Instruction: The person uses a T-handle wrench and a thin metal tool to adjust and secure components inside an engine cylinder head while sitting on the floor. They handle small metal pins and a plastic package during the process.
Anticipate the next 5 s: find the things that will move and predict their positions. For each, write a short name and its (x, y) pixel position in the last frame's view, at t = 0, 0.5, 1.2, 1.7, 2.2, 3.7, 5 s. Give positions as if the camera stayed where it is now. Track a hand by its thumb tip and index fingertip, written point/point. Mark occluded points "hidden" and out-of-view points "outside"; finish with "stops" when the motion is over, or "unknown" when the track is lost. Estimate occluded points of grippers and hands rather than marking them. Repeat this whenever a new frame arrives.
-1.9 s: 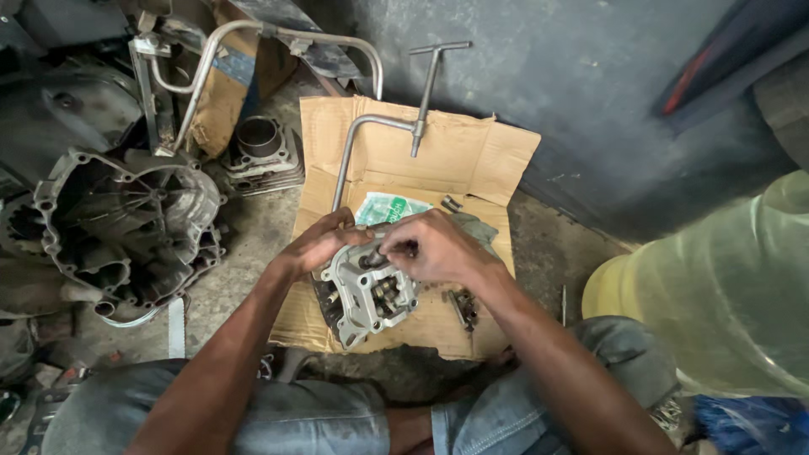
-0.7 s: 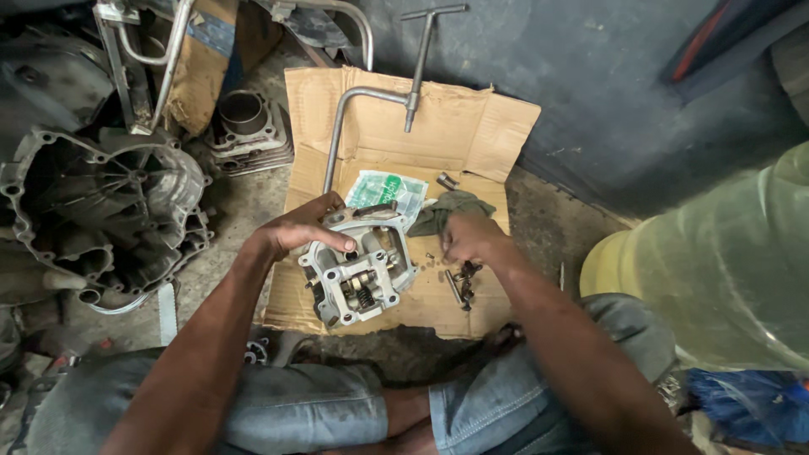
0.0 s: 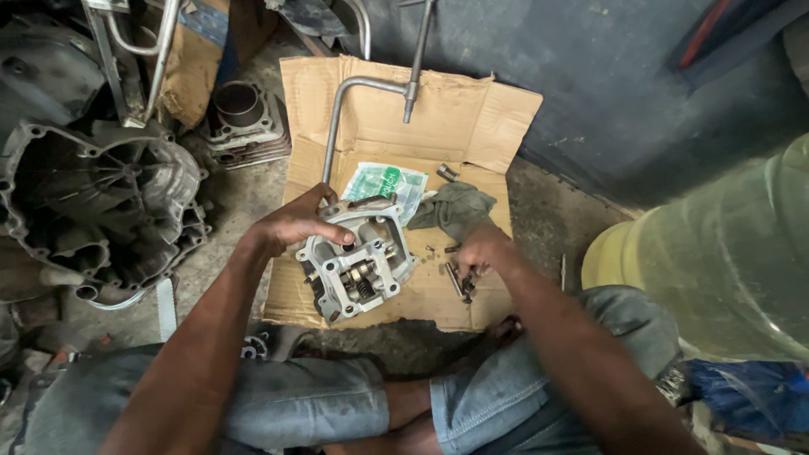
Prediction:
grey-green rag: (453, 209) (453, 209) (456, 210) (460, 210) (530, 177) (482, 236) (482, 236)
small round spring retainer: hidden hidden hidden hidden (432, 221) hidden (360, 237)
dark metal rocker arm: (467, 263) (467, 263) (476, 237) (483, 240) (464, 231) stops
left hand: (349, 245)/(338, 203) (349, 237)/(343, 213) (347, 235)/(341, 205) (347, 239)/(342, 211) (350, 239)/(339, 201) (355, 248)/(351, 209) (361, 239)/(356, 201)
right hand: (461, 274)/(472, 267) (472, 255)/(483, 249) (480, 249)/(484, 232) (470, 209)/(471, 199) (533, 155)/(530, 149) (435, 206)/(436, 193) (372, 237)/(372, 225)

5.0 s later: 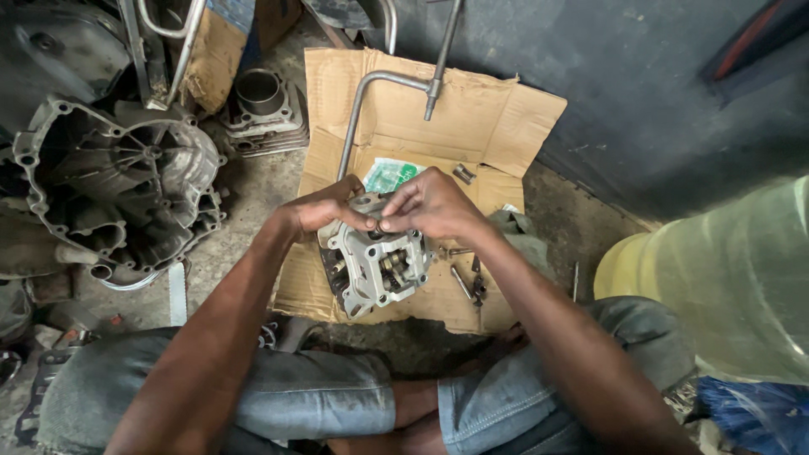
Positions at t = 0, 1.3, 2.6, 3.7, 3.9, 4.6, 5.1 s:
T-handle tool with C-shaped frame: (434, 88) (434, 88) (432, 86) (432, 87) (431, 95) (394, 127) (400, 185)
short metal socket adapter: (464, 173) (464, 174) (418, 136) (424, 131) (421, 138) hidden hidden
right hand: (388, 230)/(388, 218) (474, 192)/(475, 176) (415, 126)/(434, 95) (426, 115)/(441, 88) (422, 127)/(421, 88) (377, 171)/(380, 143) (382, 213)/(392, 187)

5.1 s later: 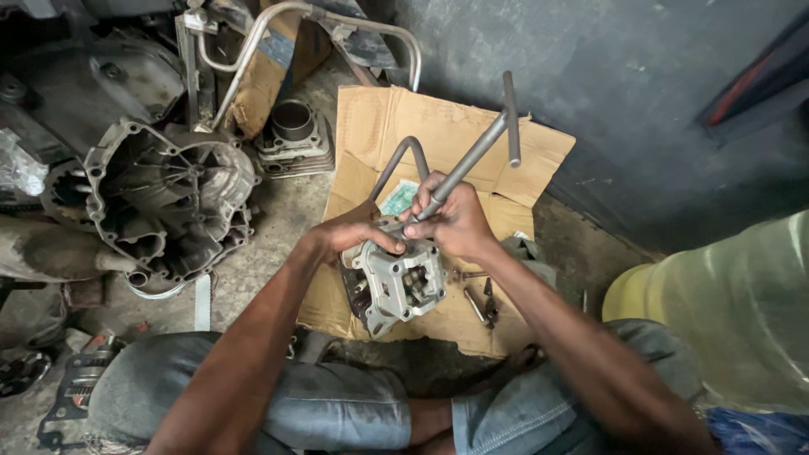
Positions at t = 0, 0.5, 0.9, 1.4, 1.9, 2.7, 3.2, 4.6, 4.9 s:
T-handle tool with C-shaped frame: (431, 206) (421, 217) (421, 221) (410, 216) (408, 218) (400, 220) (396, 217) stops
left hand: (396, 251)/(383, 216) (388, 254)/(383, 229) (387, 252)/(385, 227) (380, 250)/(380, 233) (380, 252)/(380, 233) (373, 256)/(373, 233) (375, 257)/(374, 233) (374, 254)/(373, 233) (377, 255)/(382, 243)
right hand: (410, 232)/(422, 208) (400, 245)/(409, 223) (400, 244)/(409, 224) (389, 244)/(397, 222) (397, 243)/(390, 221) (400, 225)/(382, 199) (406, 206)/(389, 178) (405, 194)/(401, 158) (404, 187)/(405, 165)

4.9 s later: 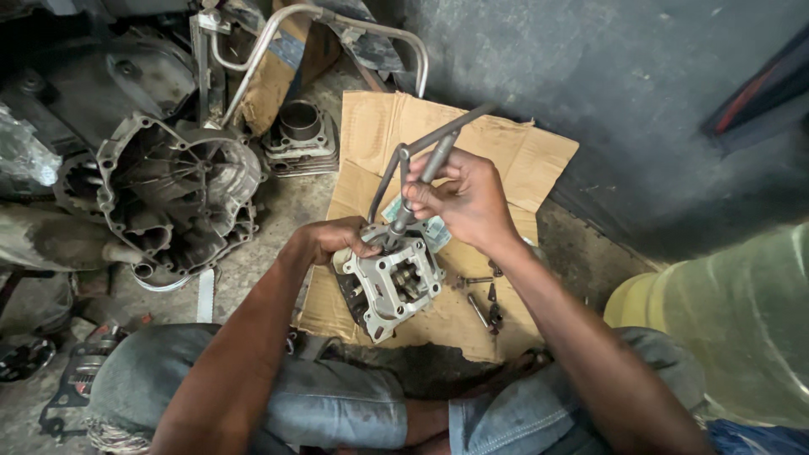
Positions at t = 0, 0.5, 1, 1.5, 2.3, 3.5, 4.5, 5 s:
T-handle tool with C-shaped frame: (404, 215) (400, 220) (403, 218) (400, 221) (403, 219) (411, 220) (430, 223) (428, 231)
short metal socket adapter: (392, 239) (391, 240) (392, 239) (391, 239) (393, 239) (397, 237) (409, 238) (408, 242)
left hand: (382, 257)/(387, 245) (376, 259)/(379, 248) (382, 256)/(380, 239) (379, 258)/(385, 250) (381, 256)/(382, 240) (375, 222)/(388, 234) (363, 228)/(378, 228) (362, 243)/(376, 244)
right hand: (411, 189)/(412, 169) (419, 189)/(408, 165) (410, 195)/(404, 178) (409, 206)/(417, 194) (407, 208)/(400, 172) (421, 205)/(420, 194) (450, 215)/(450, 205) (450, 228)/(448, 225)

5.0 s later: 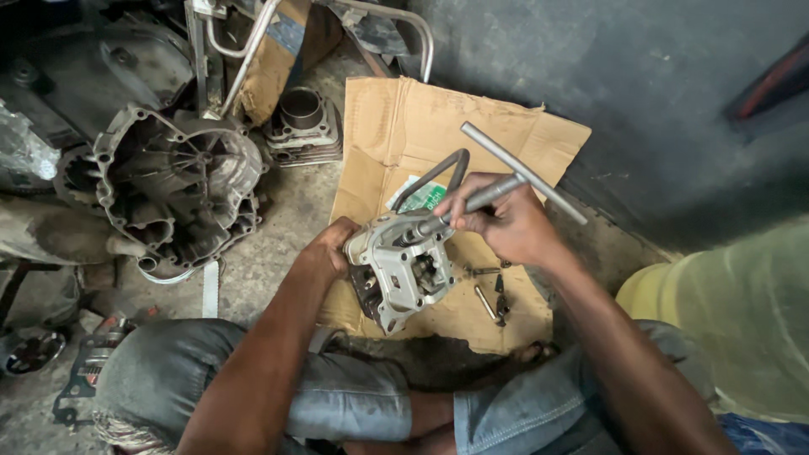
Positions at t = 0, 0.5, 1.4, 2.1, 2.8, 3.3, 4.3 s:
left hand: (366, 233)/(380, 233) (367, 233)/(385, 232) (403, 227)/(429, 220) (402, 226)/(427, 221) (400, 228)/(427, 220) (399, 231)/(425, 221) (392, 227)/(419, 224)
right hand: (457, 220)/(455, 217) (447, 210)/(469, 214) (474, 211)/(470, 170) (468, 195)/(467, 180) (467, 192)/(465, 171) (465, 194)/(467, 176) (539, 168)/(538, 144)

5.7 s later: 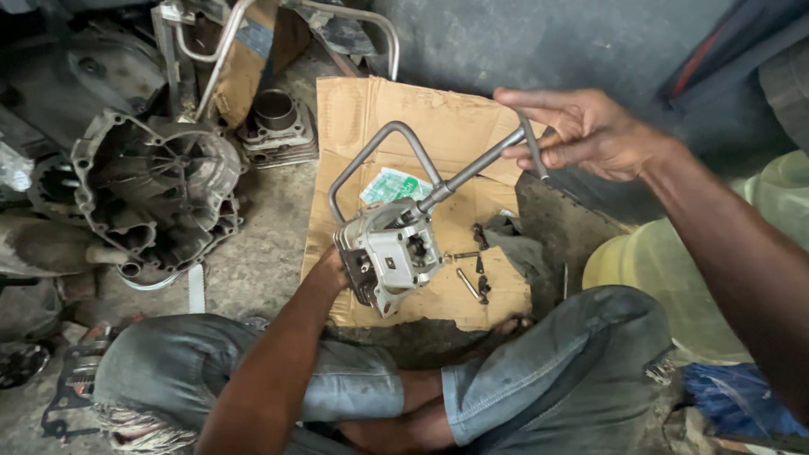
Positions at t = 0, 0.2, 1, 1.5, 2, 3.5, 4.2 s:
T-handle tool with C-shaped frame: (437, 195) (437, 197) (427, 197) (419, 197) (423, 196) (426, 195) (421, 200)
left hand: (368, 218)/(391, 228) (370, 213)/(397, 217) (374, 212)/(400, 206) (372, 212)/(400, 207) (376, 210)/(402, 204) stops
right hand: (543, 164)/(504, 101) (523, 139)/(534, 143) (530, 151)/(501, 109) (483, 146)/(489, 132) (480, 101)/(490, 132) (489, 106)/(506, 133) (485, 116)/(505, 157)

